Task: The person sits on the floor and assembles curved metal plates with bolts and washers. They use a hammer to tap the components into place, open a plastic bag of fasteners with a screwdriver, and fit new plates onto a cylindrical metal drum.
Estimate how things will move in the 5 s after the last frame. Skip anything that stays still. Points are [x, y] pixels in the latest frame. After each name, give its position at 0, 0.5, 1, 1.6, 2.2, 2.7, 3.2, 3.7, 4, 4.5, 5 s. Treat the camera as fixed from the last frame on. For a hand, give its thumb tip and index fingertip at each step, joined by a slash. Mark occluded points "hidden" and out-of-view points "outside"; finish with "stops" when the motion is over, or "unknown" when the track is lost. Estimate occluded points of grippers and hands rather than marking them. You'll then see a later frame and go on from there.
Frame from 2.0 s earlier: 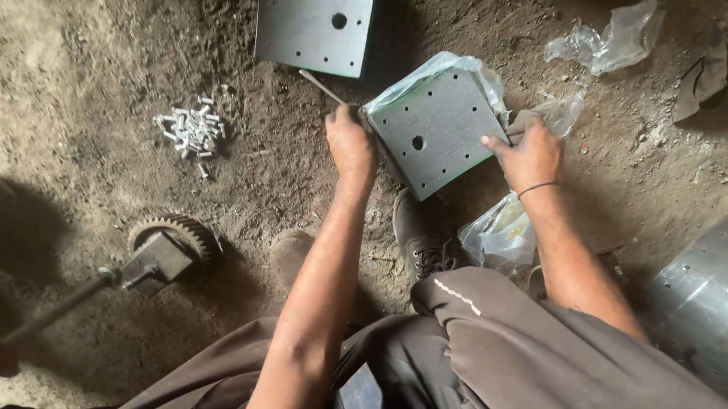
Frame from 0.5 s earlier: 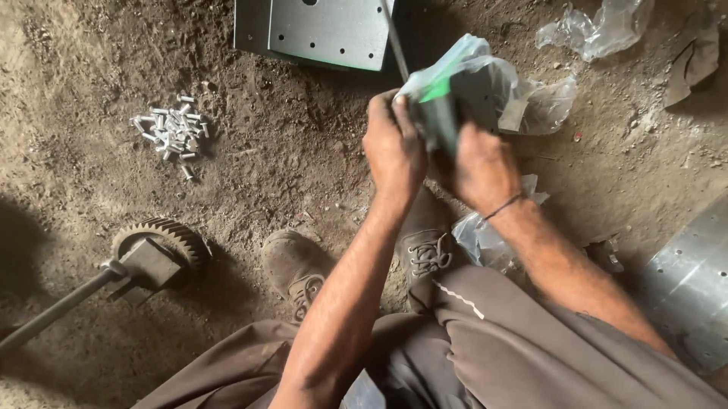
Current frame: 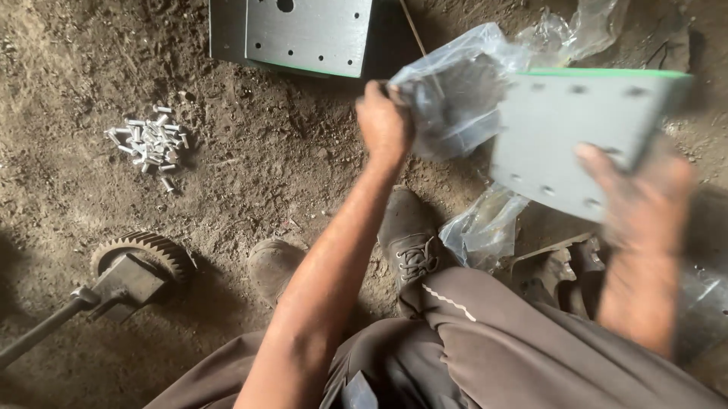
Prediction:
stack of curved green-edged lining plates: [580, 139] [579, 76] [279, 103] [288, 111] [296, 116] stops
curved steel brake shoe: [703, 307] [703, 307] [703, 307] [703, 307] [650, 255] outside [303, 126] [267, 277] [276, 258] [277, 256] [272, 267]
long green-handled screwdriver: [421, 48] [425, 60] [438, 76] stops
large clear plastic bag: [461, 91] [517, 38] stops
left hand: [398, 83]/[394, 89] [419, 80]/[444, 104] [275, 131]/[291, 127] [292, 141]/[292, 162] [272, 127]/[280, 137] [535, 181]/[501, 151] [184, 258]/[228, 230] [209, 295]/[238, 301] [218, 268]/[242, 277] [176, 263]/[216, 225] [174, 260]/[210, 219]
right hand: [578, 154]/[604, 127] [582, 114]/[585, 90] [338, 98]/[318, 104] [659, 227]/[712, 244] [693, 231]/[692, 257] [715, 246]/[719, 272] [397, 258]/[451, 278] [274, 275]/[294, 283] [276, 197]/[259, 220] [258, 201]/[238, 219] [347, 133]/[368, 120]

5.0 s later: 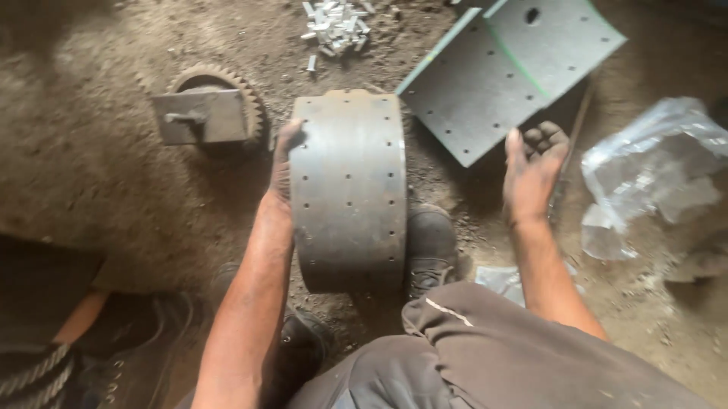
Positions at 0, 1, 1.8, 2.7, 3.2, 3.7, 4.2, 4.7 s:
curved green-edged lining plate with large hole: [554, 40] [554, 40] [559, 78] [396, 103] [347, 155] [352, 141] [384, 131] [346, 156]
curved steel brake shoe: [348, 191] [351, 192] [352, 186] [351, 190] [359, 232] [348, 226] [322, 196] [338, 227]
left hand: [294, 119]/[334, 112] [292, 118]/[338, 99] [368, 222]/[389, 222] [335, 132]/[361, 129] [333, 131]/[352, 135] [277, 111]/[340, 107] [284, 119]/[337, 105] [276, 121]/[330, 106]
right hand: [504, 132]/[519, 135] [567, 94]/[568, 106] [575, 112]/[581, 116] [450, 128]/[448, 115] [388, 229]/[371, 202] [366, 172]/[408, 95] [441, 128]/[442, 98] [314, 134]/[292, 126]

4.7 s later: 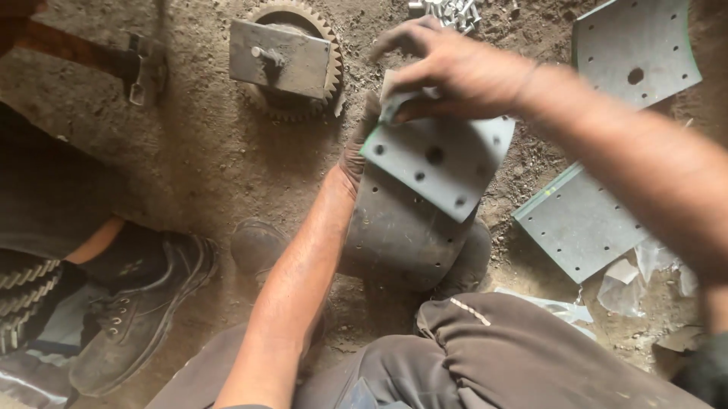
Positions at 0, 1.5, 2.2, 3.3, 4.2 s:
curved green-edged lining plate with large hole: [441, 153] [438, 116] [433, 121] [572, 213] [633, 39]
curved steel brake shoe: [404, 222] [418, 203] [412, 212] [686, 41] [516, 197]
left hand: [371, 91]/[424, 91] [377, 90]/[432, 91] [377, 89]/[396, 104] [451, 239]/[450, 170] [555, 10]/[526, 22]
right hand: [406, 117]/[385, 102] [479, 110]/[485, 91] [484, 108]/[483, 91] [634, 294]/[617, 217] outside/[657, 80]

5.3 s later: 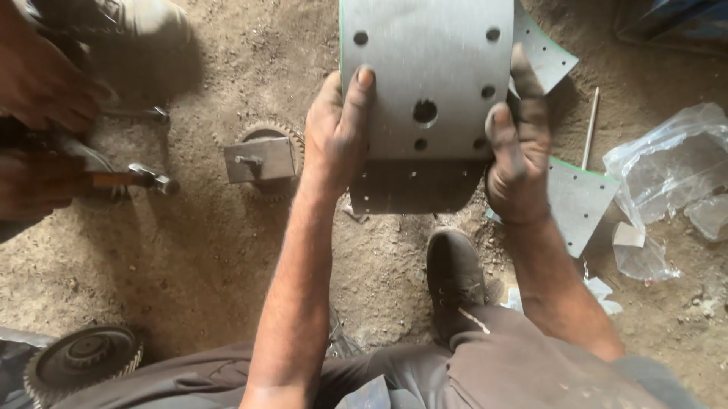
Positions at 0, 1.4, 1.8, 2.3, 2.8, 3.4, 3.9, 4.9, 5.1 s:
curved green-edged lining plate with large hole: [427, 77] [440, 192] [370, 177] [388, 162] [396, 116] [396, 100] [402, 104] [408, 101] [434, 103]
curved steel brake shoe: [415, 185] [435, 111] [363, 95] [378, 75] [375, 17] [406, 203] [403, 210] [414, 211] outside
left hand: [362, 77]/[371, 82] [380, 224]/[376, 198] [332, 204]/[333, 199] [336, 181]/[338, 174] [334, 131]/[342, 141] [340, 112]/[352, 126] [346, 116]/[358, 131] [356, 122]/[366, 137] [397, 143]/[401, 147]
right hand: [516, 123]/[511, 68] [499, 253]/[513, 192] [465, 195]/[455, 174] [386, 103]/[369, 89] [504, 73]/[506, 52] [460, 121]/[458, 116] [462, 143]/[464, 132] [475, 125]/[465, 93] [507, 107]/[482, 87]

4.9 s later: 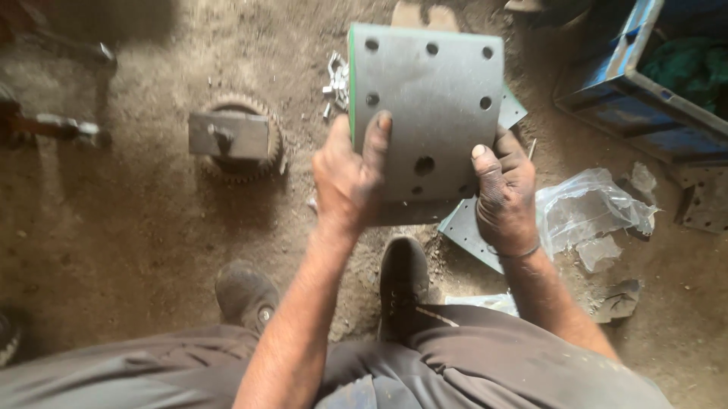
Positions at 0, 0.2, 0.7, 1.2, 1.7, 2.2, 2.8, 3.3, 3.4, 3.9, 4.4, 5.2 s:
curved green-edged lining plate with large hole: [425, 114] [446, 120] [462, 153] [459, 214] [409, 193] [475, 202] [541, 224] hidden hidden hidden hidden hidden
curved steel brake shoe: [412, 212] [433, 21] [448, 65] [424, 173] [363, 155] [420, 200] [449, 227] [451, 200] [442, 195] [212, 275] [164, 218] [166, 193]
small silver rivet: hidden hidden hidden hidden hidden hidden hidden [541, 169] [545, 170] [289, 210] [180, 153] [191, 130]
left hand: [383, 121]/[374, 137] [417, 148]/[405, 153] [349, 220]/[395, 225] [379, 235]/[393, 234] [392, 222]/[404, 214] [404, 234]/[414, 237] [410, 239]/[400, 233] [261, 172]/[262, 155] [184, 206]/[192, 178] outside/[7, 310] outside/[5, 323] outside/[1, 271]
right hand: [481, 147]/[470, 118] [505, 138]/[482, 116] [527, 165]/[502, 141] [524, 207]/[527, 183] [469, 185]/[482, 182] [496, 174]/[488, 180] [496, 118]/[479, 151] [595, 205]/[549, 202] [588, 200]/[541, 195] [387, 178]/[363, 182] [280, 101]/[271, 115] [268, 80]/[257, 100]

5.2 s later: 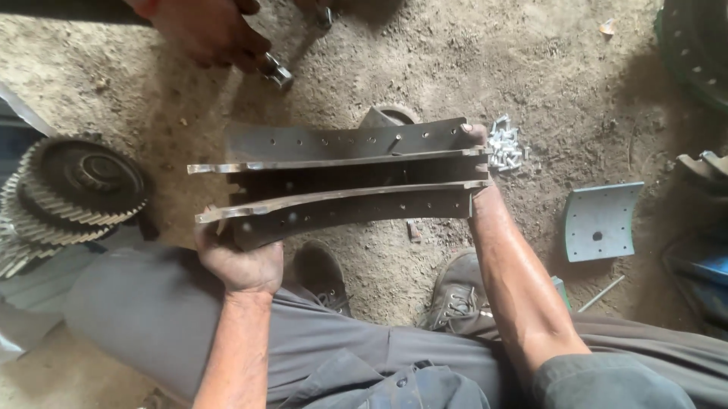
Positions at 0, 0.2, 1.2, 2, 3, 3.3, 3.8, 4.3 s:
curved steel brake shoe: [347, 180] [348, 179] [337, 179] [344, 176] [339, 172] [341, 172] [334, 175] [331, 177]
small silver rivet: [395, 143] [396, 144] [389, 144] [393, 146] [361, 151] [368, 151] [382, 145] [376, 148]
small silver rivet: hidden hidden hidden hidden hidden [420, 136] [407, 139] [399, 142]
left hand: [203, 209]/[232, 192] [206, 207]/[231, 190] [207, 215]/[229, 210] [264, 216]/[240, 177] [269, 215]/[243, 173] [269, 211]/[239, 169] [262, 207]/[243, 180] [264, 207]/[251, 186]
right hand: [462, 124]/[434, 126] [462, 127]/[434, 128] [458, 127]/[427, 124] [490, 150]/[485, 147] [428, 128]/[430, 126] [420, 131]/[420, 105] [497, 149]/[494, 143] [521, 95]/[526, 93]

